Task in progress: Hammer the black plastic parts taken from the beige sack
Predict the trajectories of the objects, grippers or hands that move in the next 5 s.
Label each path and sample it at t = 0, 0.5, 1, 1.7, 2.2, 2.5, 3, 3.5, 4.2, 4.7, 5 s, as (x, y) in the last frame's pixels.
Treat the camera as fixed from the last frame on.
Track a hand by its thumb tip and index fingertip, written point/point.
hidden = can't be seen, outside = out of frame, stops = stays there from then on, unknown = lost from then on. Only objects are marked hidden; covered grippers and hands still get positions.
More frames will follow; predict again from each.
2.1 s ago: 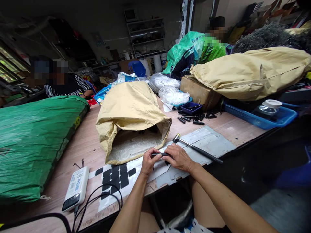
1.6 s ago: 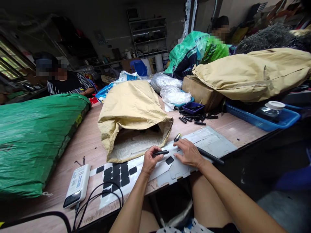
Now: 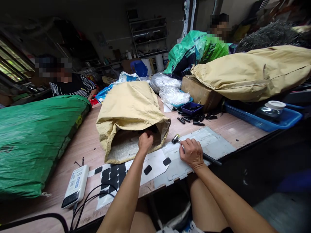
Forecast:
small hammer with black handle: (196, 151) (197, 151) (196, 152) (178, 162) (179, 163) (195, 157) stops
left hand: (153, 135)/(154, 134) (149, 136)/(146, 136) (164, 158)/(162, 155) (163, 157)/(163, 154) (163, 156)/(162, 154) (160, 152)/(162, 154) (160, 153)/(161, 158) (163, 156)/(164, 155) stops
right hand: (181, 145)/(182, 147) (182, 145)/(182, 147) (183, 145)/(184, 142) (173, 157)/(168, 152) (174, 156)/(170, 152) (183, 147)/(181, 144) (166, 157)/(165, 152) (166, 156)/(167, 156) (164, 159)/(165, 157) (164, 160)/(165, 157) (164, 157)/(165, 157)

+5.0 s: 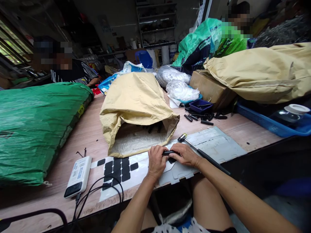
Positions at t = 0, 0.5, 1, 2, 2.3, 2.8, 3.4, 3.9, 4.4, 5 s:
small hammer with black handle: (205, 155) (205, 155) (205, 155) (205, 155) (205, 155) (204, 153) (204, 154) (203, 154) (204, 154) (200, 150)
left hand: (167, 155)/(168, 152) (167, 155)/(169, 151) (169, 155)/(170, 153) (169, 156)/(170, 152) (168, 154)/(168, 150) (171, 160)/(172, 156) (178, 203)/(175, 201) (164, 128)/(162, 129) (164, 147)/(163, 144) (167, 154)/(166, 151)
right hand: (170, 155)/(170, 155) (170, 158)/(170, 153) (169, 156)/(171, 156) (170, 154)/(170, 154) (181, 146)/(181, 139) (188, 141)/(189, 140) (188, 141)/(189, 140) (188, 140)/(189, 140) (188, 140)/(189, 140) (192, 144)/(192, 144)

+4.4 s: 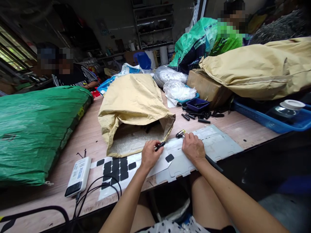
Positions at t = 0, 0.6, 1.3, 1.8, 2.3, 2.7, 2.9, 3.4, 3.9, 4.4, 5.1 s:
small hammer with black handle: (200, 151) (196, 149) (178, 162) (199, 155) (202, 153) stops
black plastic part: (160, 146) (162, 151) (161, 151) (162, 151) (164, 152) (163, 151) (162, 150) (167, 154) (165, 151) (162, 148) hidden
left hand: (161, 146)/(161, 144) (164, 153)/(164, 150) (165, 155)/(163, 153) (164, 154)/(164, 151) (165, 154)/(165, 151) (163, 153)/(164, 151) (162, 152)/(163, 151) (161, 149)/(161, 158) (163, 152)/(165, 152) (160, 149)/(162, 147) (169, 188)/(170, 199)
right hand: (185, 139)/(186, 139) (189, 142)/(189, 142) (172, 157)/(169, 155) (186, 145)/(185, 143) (167, 155)/(168, 151) (164, 153)/(168, 154) (164, 151)/(168, 155) (164, 157)/(166, 154) (165, 153)/(168, 155) (169, 151)/(169, 147) (170, 149)/(170, 146)

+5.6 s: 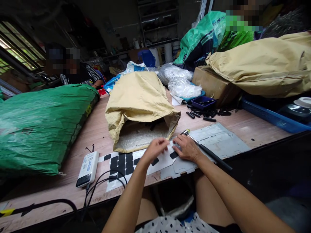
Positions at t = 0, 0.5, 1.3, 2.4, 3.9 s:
small hammer with black handle: (207, 150) (207, 150) (204, 146) (195, 152) (206, 150)
left hand: (170, 144)/(170, 148) (155, 132)/(153, 131) (167, 150)/(167, 146) stops
right hand: (174, 146)/(174, 144) (175, 146)/(176, 145) (196, 139)/(195, 138) (186, 144)/(184, 140) (166, 150)/(170, 149)

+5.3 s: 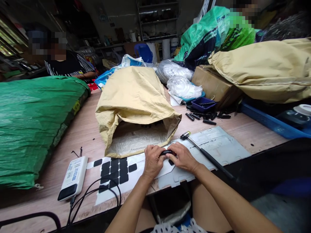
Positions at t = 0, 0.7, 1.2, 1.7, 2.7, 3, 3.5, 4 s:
small hammer with black handle: (207, 155) (207, 155) (207, 155) (207, 155) (197, 157) (186, 164) (189, 165) (204, 149)
left hand: (165, 153)/(167, 150) (177, 193)/(174, 206) (157, 136)/(157, 136) (141, 131)/(140, 127) (169, 153)/(169, 150) (168, 153)/(169, 152) (168, 153)/(169, 150) (163, 147)/(164, 157)
right hand: (169, 154)/(169, 154) (174, 152)/(173, 151) (173, 153)/(172, 151) (174, 152)/(173, 151) (192, 153)/(189, 150) (183, 163)/(176, 154) (188, 160)/(181, 152) (196, 142)/(192, 136)

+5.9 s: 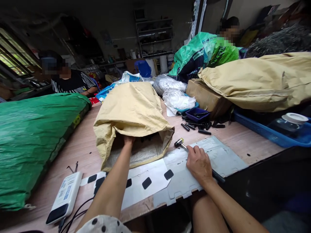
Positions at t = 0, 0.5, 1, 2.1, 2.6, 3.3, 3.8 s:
bunch of black plastic parts: hidden hidden (148, 141) (145, 146) stops

